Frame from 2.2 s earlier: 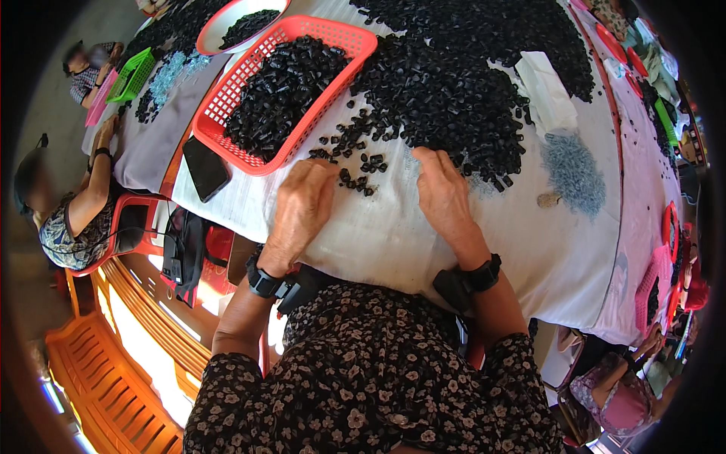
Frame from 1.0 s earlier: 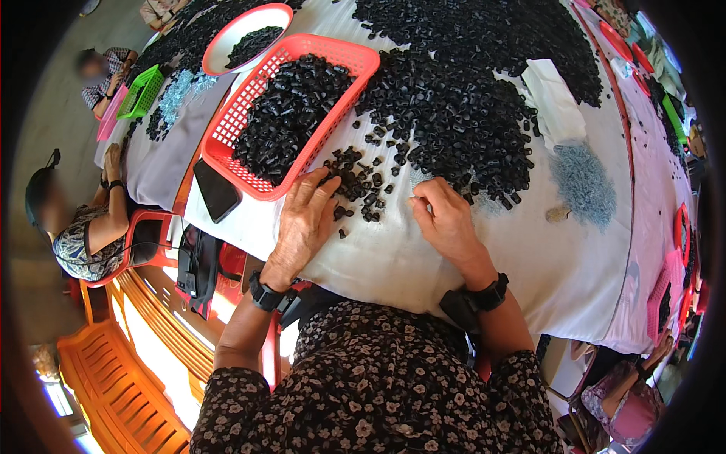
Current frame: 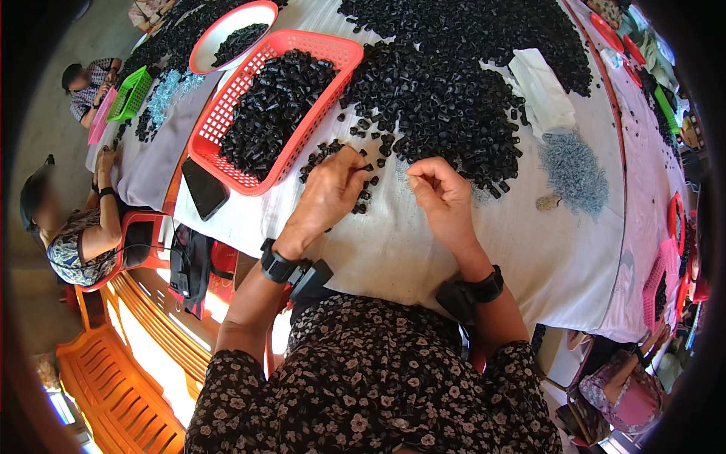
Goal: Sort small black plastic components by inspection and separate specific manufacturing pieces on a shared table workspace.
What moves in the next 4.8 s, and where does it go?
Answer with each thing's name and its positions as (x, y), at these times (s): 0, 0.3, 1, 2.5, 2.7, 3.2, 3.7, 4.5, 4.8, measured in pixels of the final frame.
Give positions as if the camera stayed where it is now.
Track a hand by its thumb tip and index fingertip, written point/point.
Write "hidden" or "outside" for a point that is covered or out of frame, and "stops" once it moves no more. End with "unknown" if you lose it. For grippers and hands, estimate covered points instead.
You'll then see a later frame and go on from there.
small black plastic cap: (368, 168) (380, 195) (382, 203) (374, 222) (374, 219) (374, 214) (373, 228) (340, 218) (351, 211)
tiny translucent blue insert: (406, 176) (396, 194) (389, 203) hidden hidden hidden hidden hidden hidden
left hand: (355, 174)/(359, 169) (370, 193)/(380, 188) (380, 206)/(382, 200) (366, 223)/(373, 219) (372, 222)/(374, 215) (370, 218)/(372, 212) (369, 231)/(373, 225) (328, 223)/(345, 212) (343, 218)/(349, 207)
right hand: (412, 182)/(412, 176) (406, 191)/(407, 185) (398, 205)/(397, 202) (382, 215)/(384, 215) (384, 213)/(383, 215) (381, 210)/(387, 215) (376, 228)/(388, 237) (384, 178)/(384, 172) (367, 199)/(364, 194)

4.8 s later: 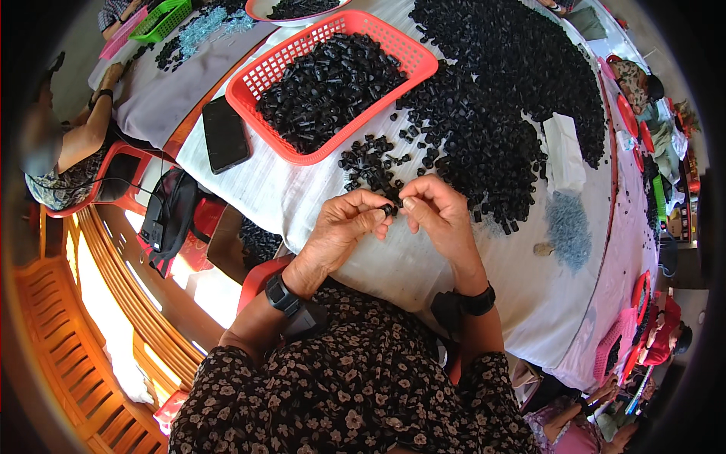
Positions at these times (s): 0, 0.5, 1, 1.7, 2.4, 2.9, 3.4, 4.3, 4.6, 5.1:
left hand: (380, 214)/(388, 205) (384, 216)/(389, 210) (380, 212)/(381, 214) (384, 210)/(382, 213) (374, 213)/(373, 219) (375, 213)/(375, 218) (376, 213)/(373, 220) (374, 215)/(372, 220) (377, 212)/(376, 221) (368, 201)/(371, 207)
right hand: (407, 202)/(405, 197) (401, 209)/(399, 204) (381, 223)/(385, 190) (384, 213)/(392, 184) (378, 219)/(382, 191) (377, 220)/(383, 194) (376, 222)/(380, 201) (376, 225)/(382, 212) (377, 222)/(385, 216) (388, 215)/(383, 200)

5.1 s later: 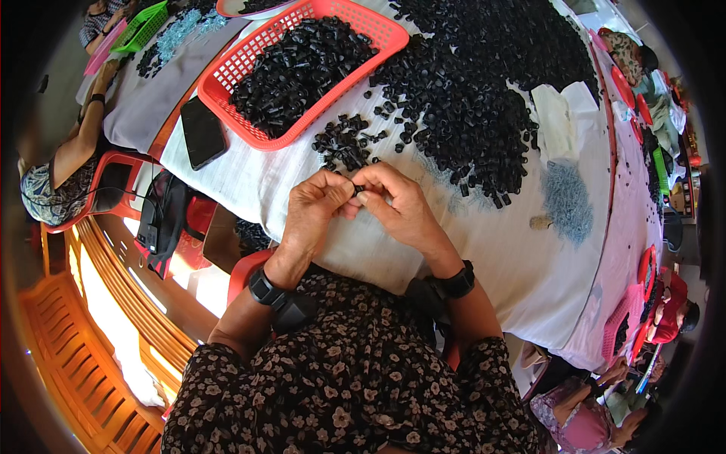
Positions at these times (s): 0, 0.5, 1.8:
left hand: (346, 181)/(350, 187) (354, 182)/(359, 189) (360, 194)/(368, 187)
right hand: (368, 194)/(361, 179) (374, 187)/(371, 183) (380, 183)/(381, 180)

